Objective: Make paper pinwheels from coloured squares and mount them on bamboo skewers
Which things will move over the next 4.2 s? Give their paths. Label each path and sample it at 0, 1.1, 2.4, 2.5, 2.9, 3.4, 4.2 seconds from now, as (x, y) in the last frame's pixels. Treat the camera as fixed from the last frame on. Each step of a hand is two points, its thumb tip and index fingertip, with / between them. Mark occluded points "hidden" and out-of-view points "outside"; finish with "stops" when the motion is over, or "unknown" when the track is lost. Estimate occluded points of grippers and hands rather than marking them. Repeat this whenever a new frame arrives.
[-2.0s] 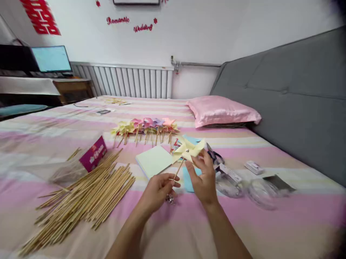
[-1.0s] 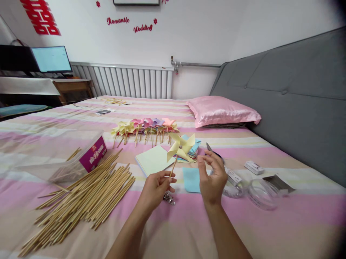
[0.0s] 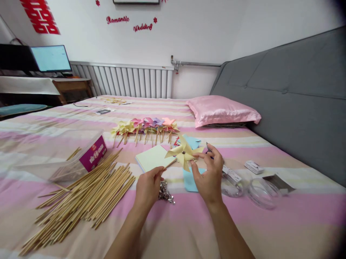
yellow paper pinwheel on a skewer: (184, 153) (185, 154) (179, 151) (180, 150) (186, 150) (191, 155) (185, 155)
left hand: (161, 172)/(166, 170) (161, 175)/(167, 169) (164, 172)/(168, 174) (164, 173)/(168, 174) (166, 173)/(169, 174) stops
right hand: (195, 162)/(194, 156) (191, 164)/(191, 160) (199, 160)/(201, 154) (199, 160)/(200, 154) (200, 159)/(197, 153) (200, 159)/(195, 154) (202, 158)/(198, 150)

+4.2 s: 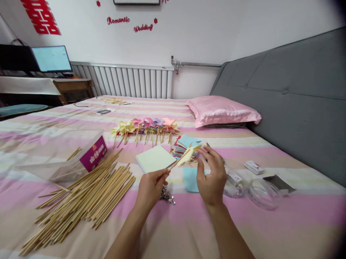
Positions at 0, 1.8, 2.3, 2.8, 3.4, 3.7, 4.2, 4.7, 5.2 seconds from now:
yellow paper pinwheel on a skewer: (185, 155) hidden hidden (126, 126) stops
right hand: (202, 159)/(198, 150) (175, 174)/(175, 167) (175, 173)/(175, 166) (176, 174)/(175, 167) (179, 173)/(180, 166) (183, 175)/(182, 167) (182, 176)/(181, 170) (204, 169)/(200, 164) (196, 194)/(191, 176)

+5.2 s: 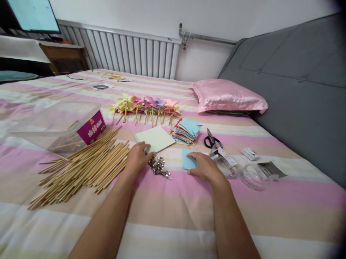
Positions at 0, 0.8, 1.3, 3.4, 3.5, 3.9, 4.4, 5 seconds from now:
light blue paper square: (190, 160) (194, 157) (191, 144) (136, 134) (134, 134) (159, 147) (174, 162) (178, 162)
dark-handled scissors: (211, 140) (211, 140) (211, 140) (198, 140) (196, 146) (190, 167) (193, 176) (193, 176)
left hand: (154, 152)/(150, 146) (153, 147)/(150, 144) (157, 145)/(154, 142) (136, 138)/(137, 138) (134, 138)/(134, 137) (156, 147)/(156, 149) (170, 158)/(170, 159) (168, 159)/(174, 152)
right hand: (190, 172)/(187, 157) (200, 157)/(196, 160) (198, 144)/(194, 139) (202, 137)/(206, 126) unknown

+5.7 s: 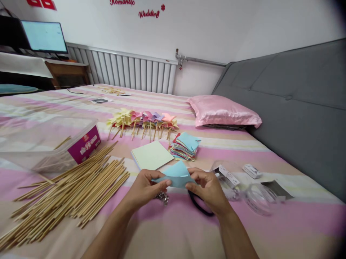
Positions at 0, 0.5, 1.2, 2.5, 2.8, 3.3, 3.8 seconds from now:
light blue paper square: (176, 176) (178, 173) (179, 176) (180, 175) (180, 175) (180, 173) (181, 172)
left hand: (173, 182)/(169, 191) (172, 176)/(169, 163) (167, 170)/(169, 166) (164, 166)/(169, 166) (164, 165)/(167, 172) stops
right hand: (184, 184)/(188, 189) (184, 176)/(189, 184) (184, 177)/(190, 185) (183, 176)/(191, 184) (184, 174)/(190, 183) (185, 173)/(193, 181) (185, 172)/(196, 170)

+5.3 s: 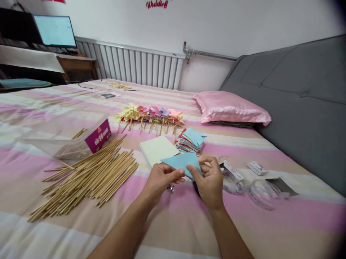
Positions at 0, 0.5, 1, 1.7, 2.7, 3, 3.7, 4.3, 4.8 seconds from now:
light blue paper square: (184, 163) (178, 156) (178, 156) (173, 151) (183, 167) (177, 171) (175, 186) (178, 182) (180, 167)
left hand: (187, 170)/(185, 177) (178, 162)/(178, 168) (178, 162)/(177, 165) (174, 158)/(174, 163) (179, 166)/(179, 171) (169, 155)/(179, 163) (177, 168)/(179, 174) (177, 166)/(180, 171) (176, 163)/(178, 163)
right hand: (189, 165)/(200, 163) (184, 167)/(190, 160) (187, 165)/(186, 165) (194, 161)/(188, 161) (187, 168)/(188, 158) (187, 171)/(193, 153) (193, 201)/(177, 188) (188, 185)/(180, 180) (186, 178)/(182, 167)

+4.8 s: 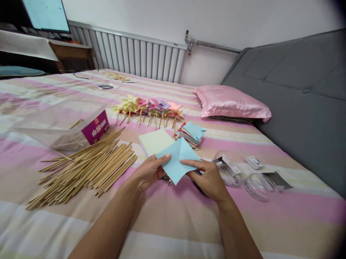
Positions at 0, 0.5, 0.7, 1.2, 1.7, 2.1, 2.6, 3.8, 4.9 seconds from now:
light blue paper square: (178, 160) (165, 148) (162, 148) (158, 147) (147, 142) (143, 142) (146, 146) (148, 147) (145, 146)
dark-handled scissors: (197, 176) (197, 176) (195, 175) (194, 174) (187, 171) (178, 172) (169, 183) (169, 183) (174, 182)
left hand: (175, 156)/(177, 156) (168, 151)/(167, 150) (165, 150)/(163, 148) (161, 148)/(159, 146) (151, 143)/(148, 139) (147, 144)/(146, 138) (148, 147)/(147, 140) (149, 148)/(148, 142) (147, 148)/(146, 144)
right hand: (184, 170)/(180, 160) (186, 171)/(189, 150) (200, 182)/(199, 174) (208, 187)/(205, 182) (184, 181)/(191, 181) (186, 181)/(184, 182) (179, 196)/(176, 191) (176, 198)/(178, 194) (180, 196)/(186, 193)

